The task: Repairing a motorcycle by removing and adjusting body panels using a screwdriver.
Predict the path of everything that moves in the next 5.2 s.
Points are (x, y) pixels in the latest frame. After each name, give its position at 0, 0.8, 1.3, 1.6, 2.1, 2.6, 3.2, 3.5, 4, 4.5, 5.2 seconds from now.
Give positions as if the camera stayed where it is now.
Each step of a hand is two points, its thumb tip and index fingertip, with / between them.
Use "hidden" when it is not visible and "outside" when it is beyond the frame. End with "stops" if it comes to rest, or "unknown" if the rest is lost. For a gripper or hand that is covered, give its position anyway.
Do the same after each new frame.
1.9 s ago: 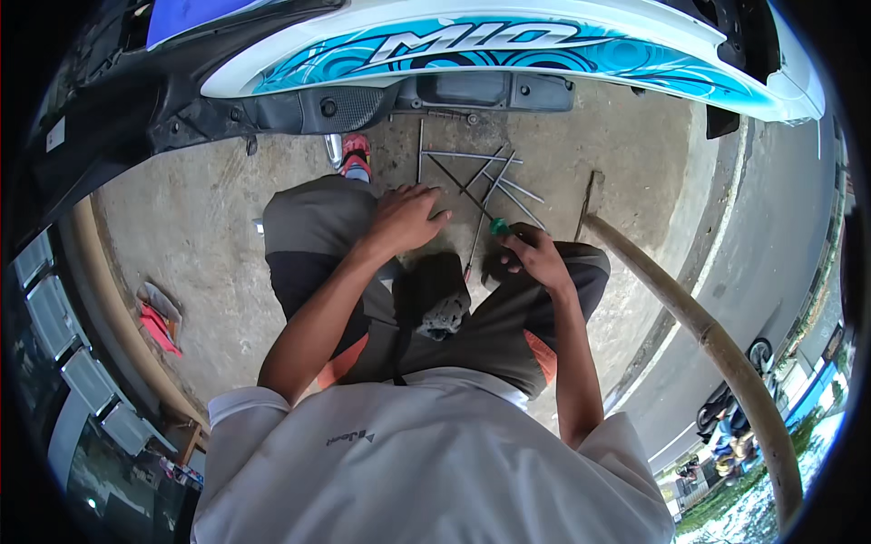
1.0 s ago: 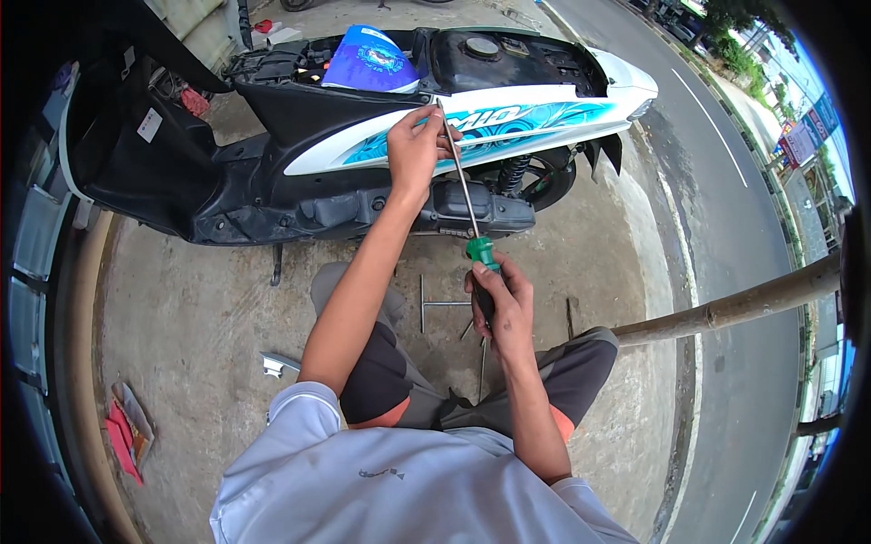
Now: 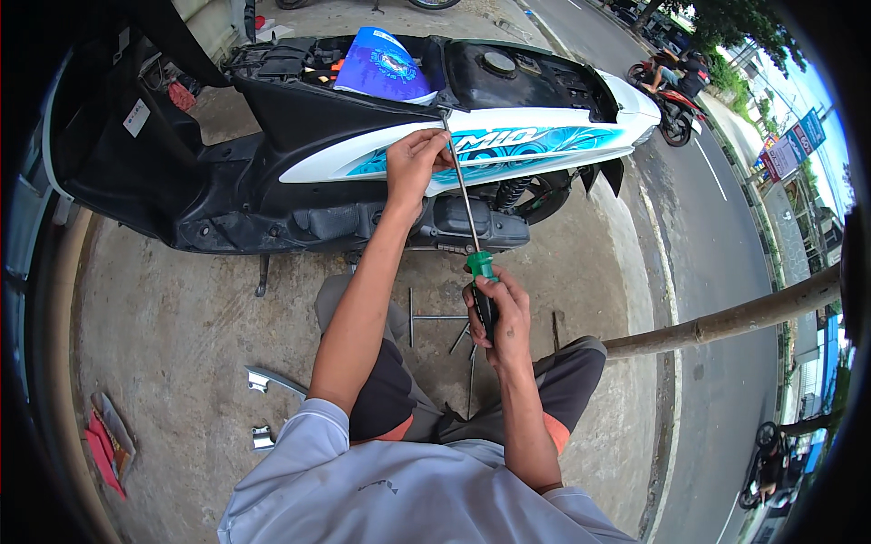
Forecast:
green and black screwdriver: (479, 261) (456, 249) (455, 254) (443, 255) (427, 257) (440, 252) (436, 241) (422, 254) (423, 260) (429, 261) (430, 265)
left hand: (445, 136)/(449, 136) (447, 140)/(466, 144) (445, 150)/(457, 142) (432, 157)/(443, 157) (428, 158)/(440, 150) (439, 157)/(460, 146) (437, 156)/(463, 159) (425, 157)/(438, 132) (410, 157)/(423, 167) (422, 163)/(439, 162) (423, 155)/(427, 163)
right hand: (488, 279)/(473, 274) (447, 243)/(433, 251) (476, 293)/(451, 288) (453, 287)/(427, 279) (442, 288)/(422, 282) (453, 294)/(431, 287) (461, 279)/(425, 268) (479, 285)/(430, 262) (441, 285)/(407, 280) (435, 276)/(407, 269) (448, 274)/(418, 271)

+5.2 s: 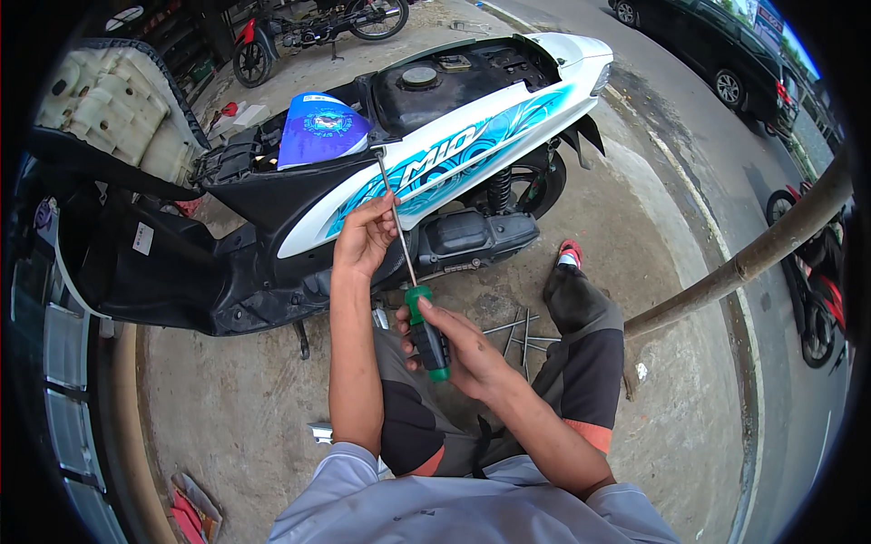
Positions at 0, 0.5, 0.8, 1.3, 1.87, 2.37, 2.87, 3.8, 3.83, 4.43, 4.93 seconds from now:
green and black screwdriver: (418, 296) (422, 293) (424, 296) (464, 323) (500, 364) (502, 373) (554, 365) hidden hidden hidden hidden
left hand: (383, 194)/(393, 199) (373, 170)/(372, 172) (386, 155)/(369, 164) (376, 154)/(361, 159) (368, 146)/(369, 163) (387, 135)/(370, 152) (303, 403)/(318, 414) (412, 421)/(415, 420) (415, 420)/(418, 418) (388, 457)/(393, 454) (414, 458)/(417, 459)
right hand: (425, 304)/(406, 307) (406, 320)/(405, 323) (411, 321)/(432, 301) (454, 348)/(469, 325) (491, 382)/(502, 366) (500, 392)/(510, 372) (541, 370)/(538, 371) (398, 350)/(399, 347) (399, 349)/(399, 345) (415, 361)/(402, 353) (416, 360)/(402, 355)

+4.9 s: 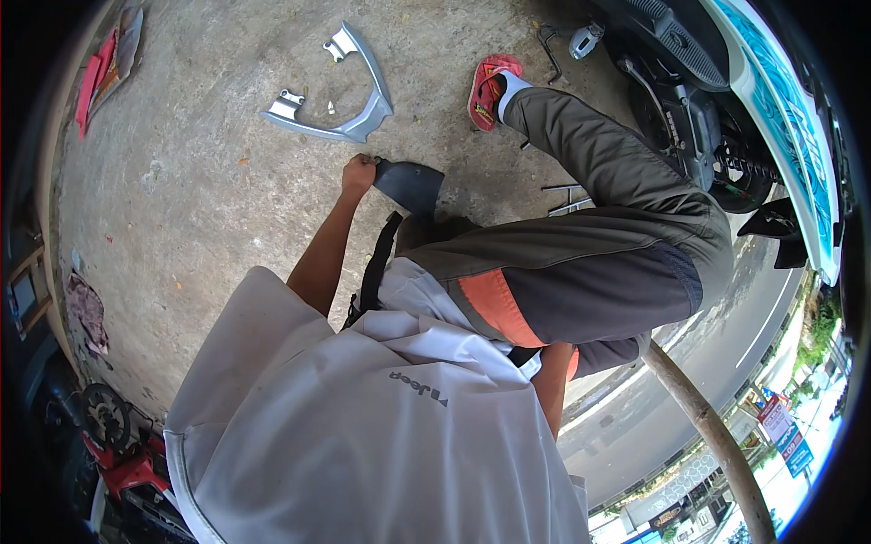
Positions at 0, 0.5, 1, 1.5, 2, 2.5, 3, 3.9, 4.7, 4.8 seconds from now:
green and black screwdriver: hidden hidden hidden hidden hidden hidden hidden hidden (586, 249) (600, 258)
left hand: (371, 158)/(370, 162) (407, 121)/(410, 118) (409, 111)/(410, 111) (398, 118)/(400, 114) (410, 117)/(409, 112) (403, 102)/(415, 99) (429, 117)/(420, 114) (430, 115)/(415, 115) (415, 75)/(405, 70) (439, 42)/(436, 38)
right hand: (493, 95)/(489, 78) (471, 92)/(467, 103) (470, 102)/(463, 113) (466, 113)/(459, 122) (475, 145)/(467, 151) (470, 198)/(462, 200) (465, 273)/(458, 270) (544, 256)/(542, 251) (575, 249)/(568, 249) (588, 265)/(585, 260)

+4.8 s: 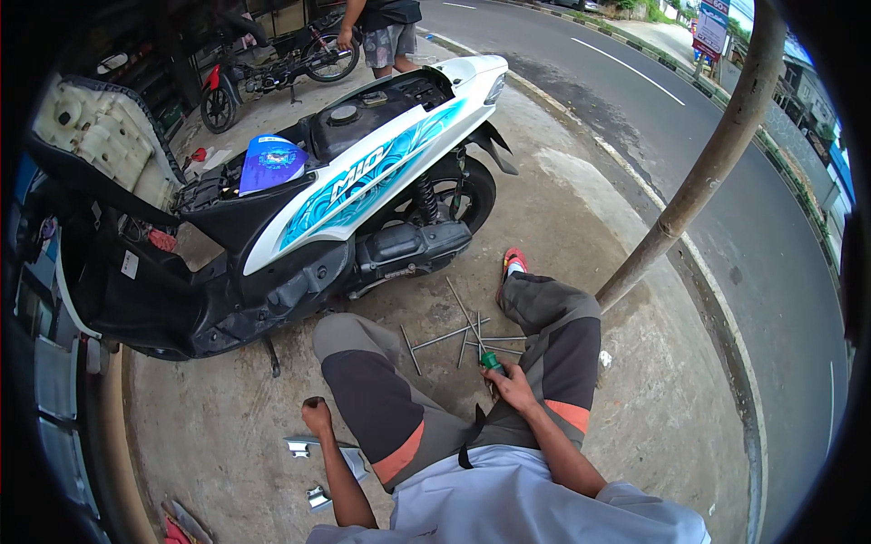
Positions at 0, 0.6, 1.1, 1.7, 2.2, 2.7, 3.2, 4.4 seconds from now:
green and black screwdriver: (487, 358) (494, 231) (430, 72) (460, 78) (386, 60) (332, 97) (319, 105) (290, 134)
left hand: (321, 399)/(318, 398) (299, 231)/(299, 227) (293, 117)/(295, 115) (300, 160)/(299, 157) (307, 145)/(307, 144) (310, 130)/(317, 135) (313, 140)/(318, 143) (323, 149)/(313, 160)
right hand: (486, 373)/(489, 369) (515, 195)/(507, 177) (425, 32)/(403, 40) (449, 66)/(444, 73) (381, 43)/(380, 50) (338, 86)/(340, 94) (321, 89)/(319, 97) (288, 109)/(299, 118)

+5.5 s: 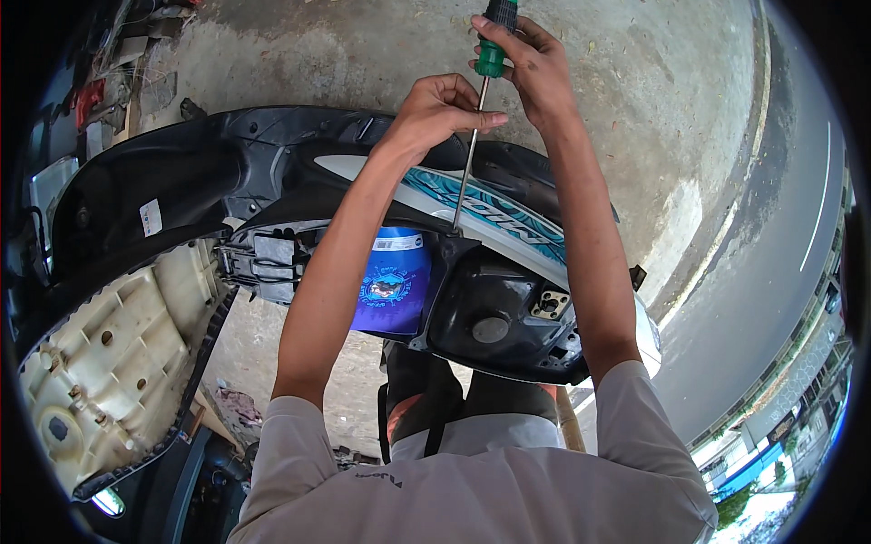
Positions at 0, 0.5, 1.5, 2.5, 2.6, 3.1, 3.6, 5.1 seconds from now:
green and black screwdriver: (489, 65) (490, 62) (492, 66) (503, 65) (499, 64) (478, 57) (387, 91) hidden
left hand: (495, 113)/(493, 100) (485, 122)/(491, 116) (514, 130)/(514, 131) (497, 144)/(492, 129) (510, 147)/(510, 129) (473, 111)/(480, 106) (388, 129)/(394, 132) (433, 245)/(431, 219)
right hand: (489, 21)/(498, 19) (518, 2)/(508, 12) outside/(488, 6) outside outside (509, 17)/(509, 12) (488, 177)/(483, 167) (472, 231)/(451, 226)

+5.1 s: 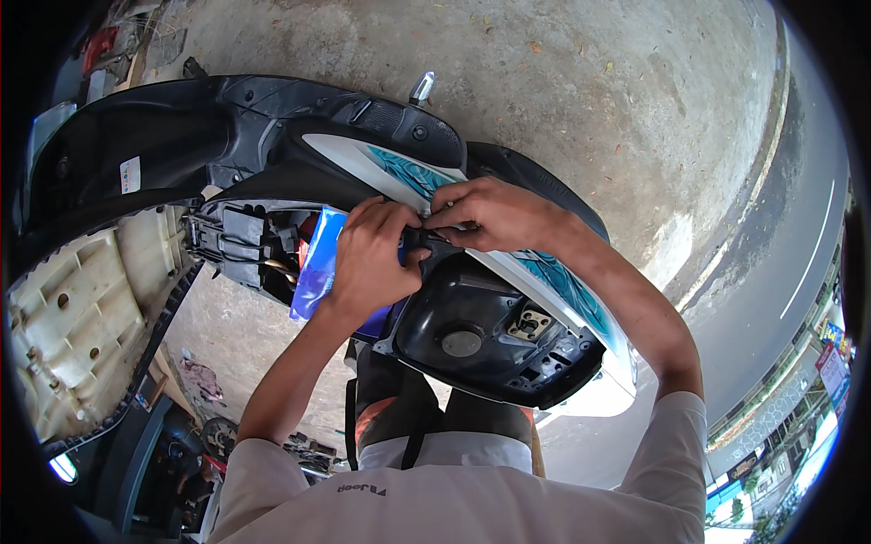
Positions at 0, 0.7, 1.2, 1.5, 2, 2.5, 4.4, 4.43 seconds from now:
left hand: (412, 248)/(414, 219) (426, 226)/(412, 210) (433, 208)/(422, 192) (425, 204)/(417, 190) (422, 198)/(411, 189) (416, 209)/(416, 184) (437, 404)/(416, 389) (436, 403)/(415, 389)
right hand: (457, 238)/(434, 229) (448, 227)/(443, 217) (454, 204)/(439, 202) (437, 198)/(447, 194) (427, 191)/(424, 186) (483, 193)/(476, 199) (371, 273)/(372, 264) (363, 274)/(364, 264)

